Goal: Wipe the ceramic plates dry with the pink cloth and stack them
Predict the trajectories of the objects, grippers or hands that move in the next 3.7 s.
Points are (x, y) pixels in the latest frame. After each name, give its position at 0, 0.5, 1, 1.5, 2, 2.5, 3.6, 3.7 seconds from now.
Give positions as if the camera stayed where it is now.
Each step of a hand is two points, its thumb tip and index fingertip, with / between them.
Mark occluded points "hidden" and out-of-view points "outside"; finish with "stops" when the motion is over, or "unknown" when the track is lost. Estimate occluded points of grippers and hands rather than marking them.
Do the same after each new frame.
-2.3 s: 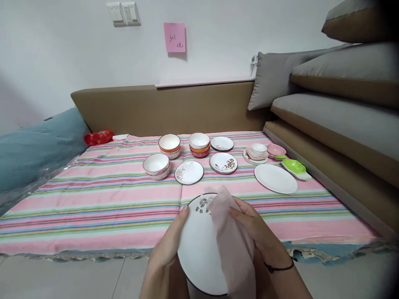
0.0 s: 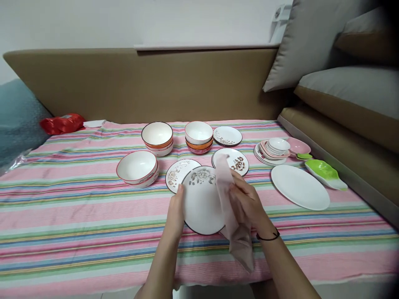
pink cloth: (233, 211) (241, 216) (241, 228) (237, 202) (234, 204) (240, 206) (214, 198) (215, 196)
large dark-rimmed floral plate: (206, 200) (213, 208) (208, 205) (211, 211) (210, 209) (209, 208) stops
left hand: (183, 183)/(192, 181) (187, 187)/(201, 185) (183, 187)/(197, 186) (188, 187)/(203, 189) (188, 188)/(202, 195) (189, 187)/(203, 199) (196, 194)/(196, 191) (200, 198)/(199, 192)
right hand: (230, 183)/(222, 174) (237, 175)/(233, 169) (232, 178)/(234, 181) (232, 177)/(229, 176) (226, 182)/(226, 178) (242, 174)/(241, 177) (208, 202)/(199, 187) (204, 205)/(193, 185)

